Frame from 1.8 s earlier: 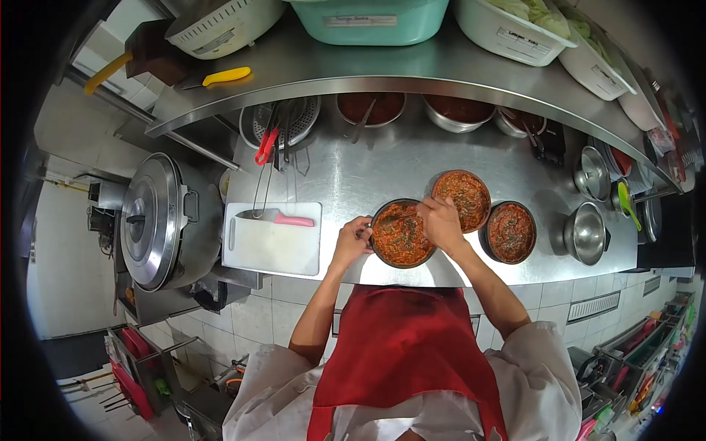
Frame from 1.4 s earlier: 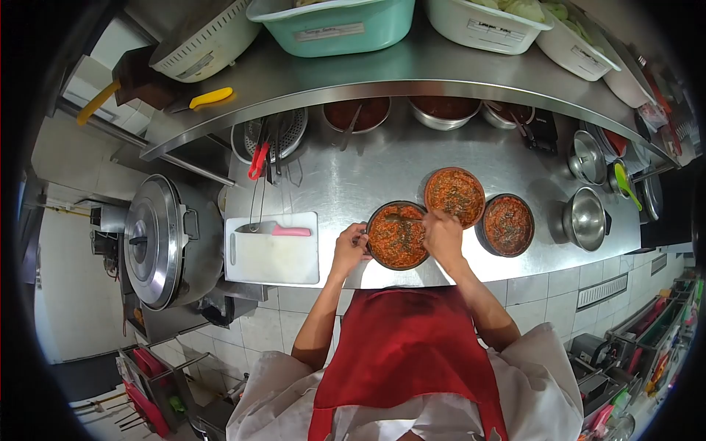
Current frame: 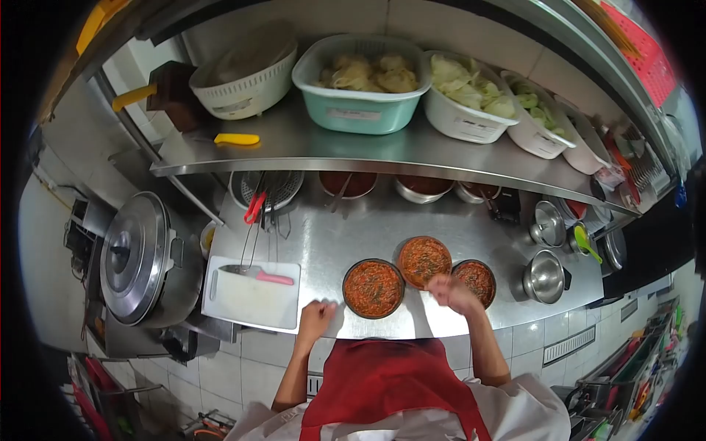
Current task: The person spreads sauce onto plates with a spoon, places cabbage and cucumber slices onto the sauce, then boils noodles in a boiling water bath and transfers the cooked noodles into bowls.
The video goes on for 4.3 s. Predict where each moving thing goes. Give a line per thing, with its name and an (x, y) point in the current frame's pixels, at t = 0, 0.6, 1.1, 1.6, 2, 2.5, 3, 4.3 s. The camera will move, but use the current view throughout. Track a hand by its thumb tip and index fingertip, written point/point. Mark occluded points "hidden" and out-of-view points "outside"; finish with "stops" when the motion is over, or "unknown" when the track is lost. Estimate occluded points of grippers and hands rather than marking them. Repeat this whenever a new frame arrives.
long pale cabbage leaf: hidden hidden hidden (468, 53) (499, 51) (392, 243) (484, 73) hidden
left hand: (334, 305)/(329, 315) (446, 315)/(443, 301) (473, 77)/(466, 57) (466, 45)/(459, 31) (500, 44)/(489, 45) (379, 248)/(375, 242) (474, 71)/(461, 65) (537, 97)/(527, 87)
right hand: (430, 287)/(429, 290) (511, 93)/(511, 80) (468, 70)/(459, 56) (473, 59)/(464, 51) (516, 53)/(502, 50) (406, 235)/(404, 232) (506, 89)/(503, 75) (549, 89)/(529, 89)

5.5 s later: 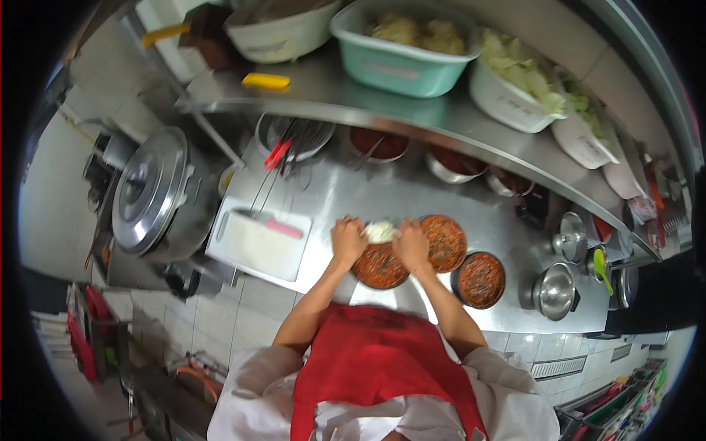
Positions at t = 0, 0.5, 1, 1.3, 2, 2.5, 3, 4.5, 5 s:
broad cabbage leaf: hidden hidden (580, 62) (611, 124) (452, 244) (449, 229) (459, 236) (444, 224) (453, 226)
left hand: (362, 236)/(360, 232) (496, 139)/(495, 125) (569, 58)/(546, 35) (600, 108)/(589, 98) (440, 221)/(438, 236) (439, 223)/(433, 221) (461, 224)/(459, 213) (431, 216)/(429, 213) (440, 224)/(436, 203)
right hand: (395, 237)/(404, 228) (543, 75)/(544, 70) (583, 56)/(578, 43) (616, 125)/(596, 108) (449, 265)/(453, 232) (460, 226)/(460, 225) (460, 221)/(461, 213) (464, 226)/(464, 222) (473, 234)/(484, 215)

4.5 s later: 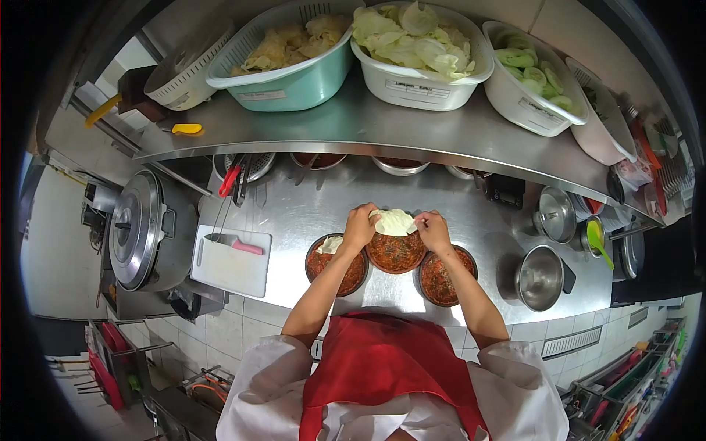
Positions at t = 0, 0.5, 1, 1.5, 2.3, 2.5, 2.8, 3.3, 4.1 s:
left hand: (378, 217)/(376, 213) (385, 225)/(376, 204) (425, 24)/(414, 3) (436, 14)/outside outside outside outside (403, 1)/outside (498, 30)/(494, 16)
right hand: (419, 221)/(419, 217) (417, 232)/(429, 209) (451, 35)/(443, 15) outside (437, 40)/(440, 31) (454, 19)/(448, 11) (465, 26)/(452, 12) (470, 47)/(472, 38) (533, 26)/(510, 5)

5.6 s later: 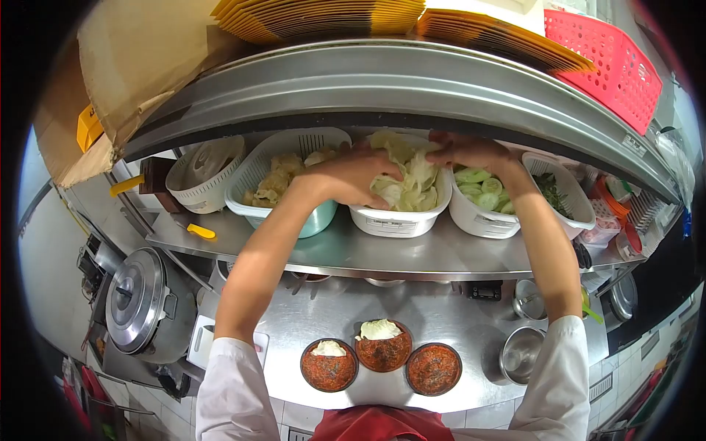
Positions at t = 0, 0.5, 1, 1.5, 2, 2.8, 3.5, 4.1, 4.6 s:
pale cabbage leaf: hidden hidden hidden hidden (414, 146) (483, 319) (436, 350) (441, 354) (441, 354)
left hand: (387, 203)/(397, 179) (390, 141)/(388, 131) (418, 169)/(411, 155) (390, 171)/(392, 151) (400, 153)/(394, 141) (477, 324)/(476, 303) (426, 349)/(424, 348) (487, 189)/(488, 174) (467, 170)/(471, 158)
right hand: (427, 165)/(427, 154) (423, 201)/(409, 192) (425, 176)/(419, 168) (421, 183)/(411, 173) (427, 147)/(421, 142) (480, 324)/(478, 325) (446, 348)/(449, 343) (492, 178)/(484, 157) (490, 173)/(489, 163)

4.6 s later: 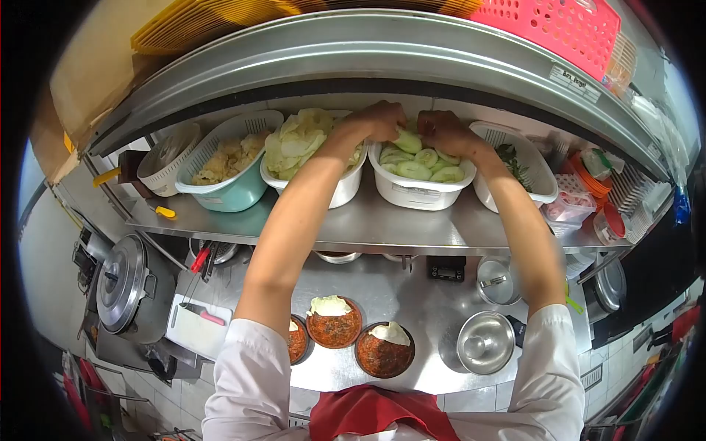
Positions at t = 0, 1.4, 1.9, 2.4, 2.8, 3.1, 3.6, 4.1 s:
cucumber slices: (408, 140) (283, 325) (289, 329) stops
cucumber slices: hidden hidden hidden hidden (323, 271) (328, 304) (331, 311) (335, 312)
cucumber slices: hidden hidden hidden hidden (383, 288) (355, 316) (337, 315) (349, 315)
left hand: (394, 139)/(402, 128) (263, 324)/(258, 320) (396, 136)/(394, 129) (392, 113)/(390, 93) (324, 284)/(327, 275) (321, 305)/(319, 305) (333, 313)/(333, 306) (336, 439)/(343, 440)
right hand: (424, 142)/(424, 132) (281, 317)/(279, 309) (405, 138)/(396, 131) (407, 130)/(417, 116) (410, 303)/(402, 286) (356, 316)/(351, 308) (341, 322)/(344, 314) outside

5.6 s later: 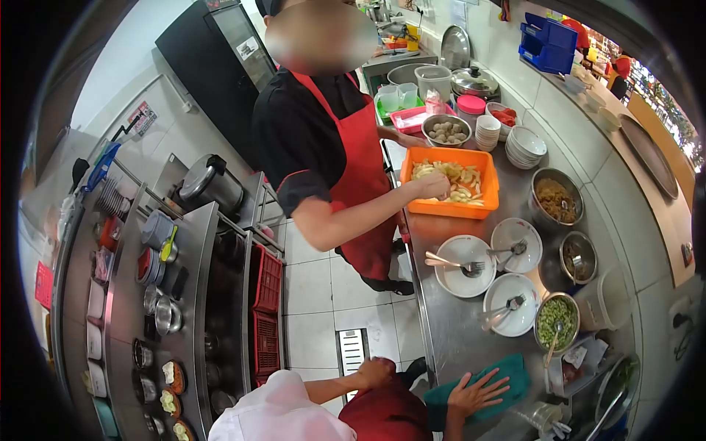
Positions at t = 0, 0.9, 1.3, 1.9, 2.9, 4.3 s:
folded teal cloth: (480, 391) (494, 388) (484, 389) (510, 427) hidden hidden
left hand: (388, 379)/(386, 368) (479, 406)/(492, 398) (466, 401)/(479, 396) (507, 402)/(512, 399) unknown
right hand: (470, 375)/(500, 370) (510, 388)/(528, 380) (468, 403)/(485, 391) outside unknown

